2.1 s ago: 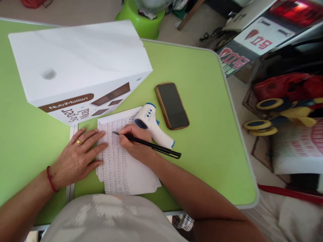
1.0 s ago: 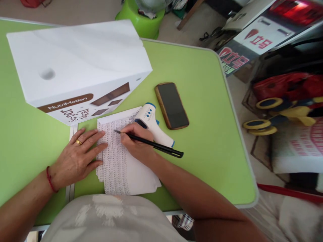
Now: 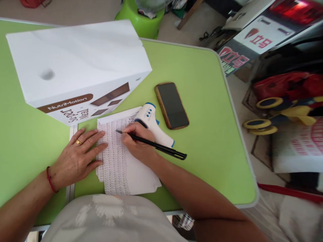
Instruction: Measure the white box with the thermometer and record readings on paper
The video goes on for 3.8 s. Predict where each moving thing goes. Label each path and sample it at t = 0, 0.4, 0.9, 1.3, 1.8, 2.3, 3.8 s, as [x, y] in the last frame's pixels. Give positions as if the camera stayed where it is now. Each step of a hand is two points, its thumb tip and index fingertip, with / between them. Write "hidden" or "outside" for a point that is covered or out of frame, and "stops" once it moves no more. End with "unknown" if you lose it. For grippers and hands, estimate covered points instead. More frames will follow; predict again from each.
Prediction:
black pen: [151, 143] [147, 144] [146, 145] [147, 144] [147, 144] [149, 145] [128, 157]
left hand: [102, 159]/[106, 146] [102, 159]/[107, 146] [102, 159]/[107, 146] [102, 158]/[107, 146] [101, 158]/[107, 146] [101, 159]/[106, 146] [88, 148]/[88, 145]
right hand: [125, 134]/[125, 137] [122, 136]/[121, 137] [121, 137]/[121, 139] [123, 136]/[122, 137] [124, 136]/[123, 138] [123, 137]/[123, 139] [123, 137]/[112, 135]

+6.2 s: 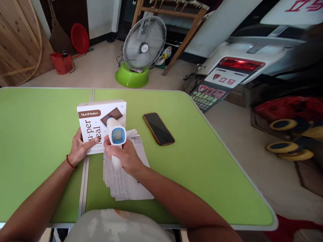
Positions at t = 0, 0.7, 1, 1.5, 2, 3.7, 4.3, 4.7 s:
white NutriMotion box: [101, 126] [101, 126] [101, 126] [101, 126] [101, 124] [91, 111] stops
black pen: hidden hidden hidden hidden hidden [139, 153] [151, 148] [150, 151]
white and blue infrared thermometer: [116, 138] [116, 139] [116, 139] [116, 139] [117, 139] [150, 142] stops
left hand: [98, 139]/[92, 129] [99, 139]/[92, 129] [99, 140]/[92, 130] [99, 139]/[93, 130] [99, 139]/[92, 128] [104, 147]/[94, 129] [120, 156]/[116, 147] [118, 155]/[115, 149]
right hand: [104, 147]/[106, 144] [103, 149]/[107, 149] [103, 148]/[106, 147] [103, 149]/[106, 149] [104, 149]/[106, 145] [138, 148]/[129, 143] [129, 141]/[127, 140] [127, 146]/[129, 147]

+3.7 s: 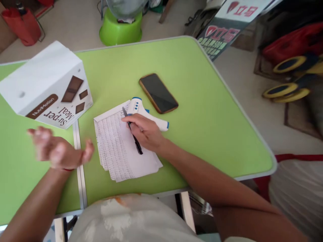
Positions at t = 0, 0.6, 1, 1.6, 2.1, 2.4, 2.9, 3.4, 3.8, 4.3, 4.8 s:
black pen: [133, 132] [147, 123] [145, 126] [140, 129] [139, 130] [140, 130] [141, 129] [141, 130] [141, 129] [144, 130] [139, 132]
left hand: [89, 133]/[69, 114] [111, 139]/[105, 130] stops
right hand: [131, 126]/[120, 122] [119, 120]/[116, 119] [119, 125]/[120, 127] [116, 127]/[116, 129] [116, 128]/[117, 130] [116, 127]/[118, 129] [117, 127]/[118, 129] [118, 128]/[119, 129] [117, 127]/[119, 129] [119, 126]/[120, 128] [116, 129]/[117, 131]

